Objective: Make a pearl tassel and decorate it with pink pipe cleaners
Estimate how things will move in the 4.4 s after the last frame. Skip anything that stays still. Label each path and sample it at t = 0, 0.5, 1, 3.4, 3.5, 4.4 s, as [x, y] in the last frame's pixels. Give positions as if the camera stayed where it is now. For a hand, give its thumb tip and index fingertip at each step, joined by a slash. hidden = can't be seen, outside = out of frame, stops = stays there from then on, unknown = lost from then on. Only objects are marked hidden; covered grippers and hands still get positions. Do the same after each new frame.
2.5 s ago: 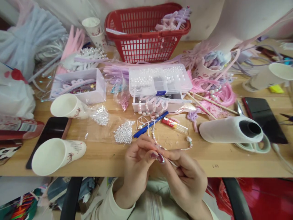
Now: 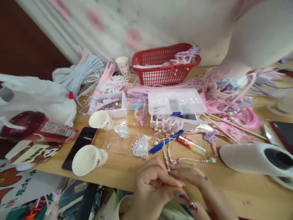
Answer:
white cord strung with pearls: [190, 160] [191, 161] [193, 163] [189, 158] [189, 158] [183, 156]
left hand: [186, 193]/[180, 190] [153, 169]/[165, 165] [115, 122]/[120, 127] unknown

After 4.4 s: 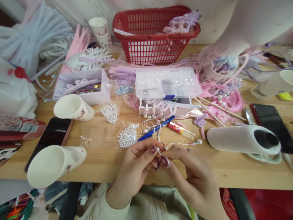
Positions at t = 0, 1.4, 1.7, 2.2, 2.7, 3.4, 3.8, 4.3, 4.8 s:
white cord strung with pearls: [176, 144] [182, 145] [182, 146] [176, 161] [171, 156] [188, 153] [189, 155] [213, 171] [207, 166]
small white pearl bead: [158, 150] [159, 161] [159, 168] [173, 161] [192, 148] hidden hidden hidden hidden
left hand: [161, 147]/[161, 147] [155, 159]/[159, 160] [156, 163]/[158, 169] [131, 164]/[132, 171] [105, 173]/[106, 188] [162, 189]/[167, 198] [159, 184]/[158, 190] [166, 167]/[171, 166] [197, 188]/[204, 189]
right hand: [163, 160]/[155, 161] [164, 166]/[154, 164] [163, 174]/[153, 170] [178, 161]/[175, 164] [196, 150]/[191, 148] [171, 215]/[170, 210] [174, 201]/[171, 211] [291, 208]/[273, 205] outside

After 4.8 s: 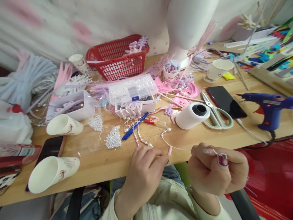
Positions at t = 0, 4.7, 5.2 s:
left hand: [167, 160]/[173, 159] [115, 104]/[115, 102] unknown

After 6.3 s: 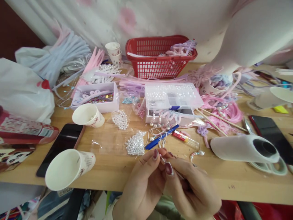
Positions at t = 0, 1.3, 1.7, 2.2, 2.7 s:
white cord strung with pearls: [192, 156] [199, 158] [202, 159] [200, 160] [177, 155]
small pink bead: [160, 156] [166, 169] [164, 172] hidden hidden
left hand: [160, 153]/[162, 151] [168, 168]/[161, 173] [166, 170]/[156, 178] [157, 172]/[140, 178] [121, 175]/[116, 178]
right hand: [168, 166]/[161, 169] [169, 174]/[160, 174] [169, 176]/[159, 173] [180, 168]/[176, 172] [200, 155]/[195, 155]

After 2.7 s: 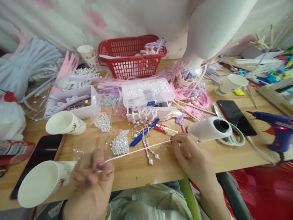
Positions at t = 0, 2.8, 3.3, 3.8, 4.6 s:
white cord strung with pearls: [153, 145] hidden hidden [154, 137] [150, 138]
small pale pearl bead: hidden hidden hidden [130, 153] [137, 149]
left hand: [95, 173]/[94, 178] [102, 120]/[103, 123] [89, 132]/[82, 153] [129, 143]/[134, 163] [136, 144]/[143, 148]

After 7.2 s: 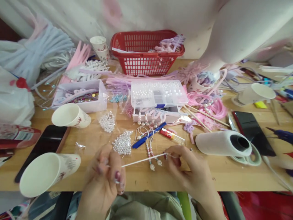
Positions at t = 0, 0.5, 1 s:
white cord strung with pearls: [155, 156] [157, 150] [163, 143]
small pale pearl bead: [167, 154] [174, 146] hidden
left hand: [107, 161]/[108, 168] [108, 167]/[97, 170] [149, 180]/[152, 184]
right hand: [170, 155]/[167, 158] [179, 147]/[177, 149] [147, 190]/[142, 167]

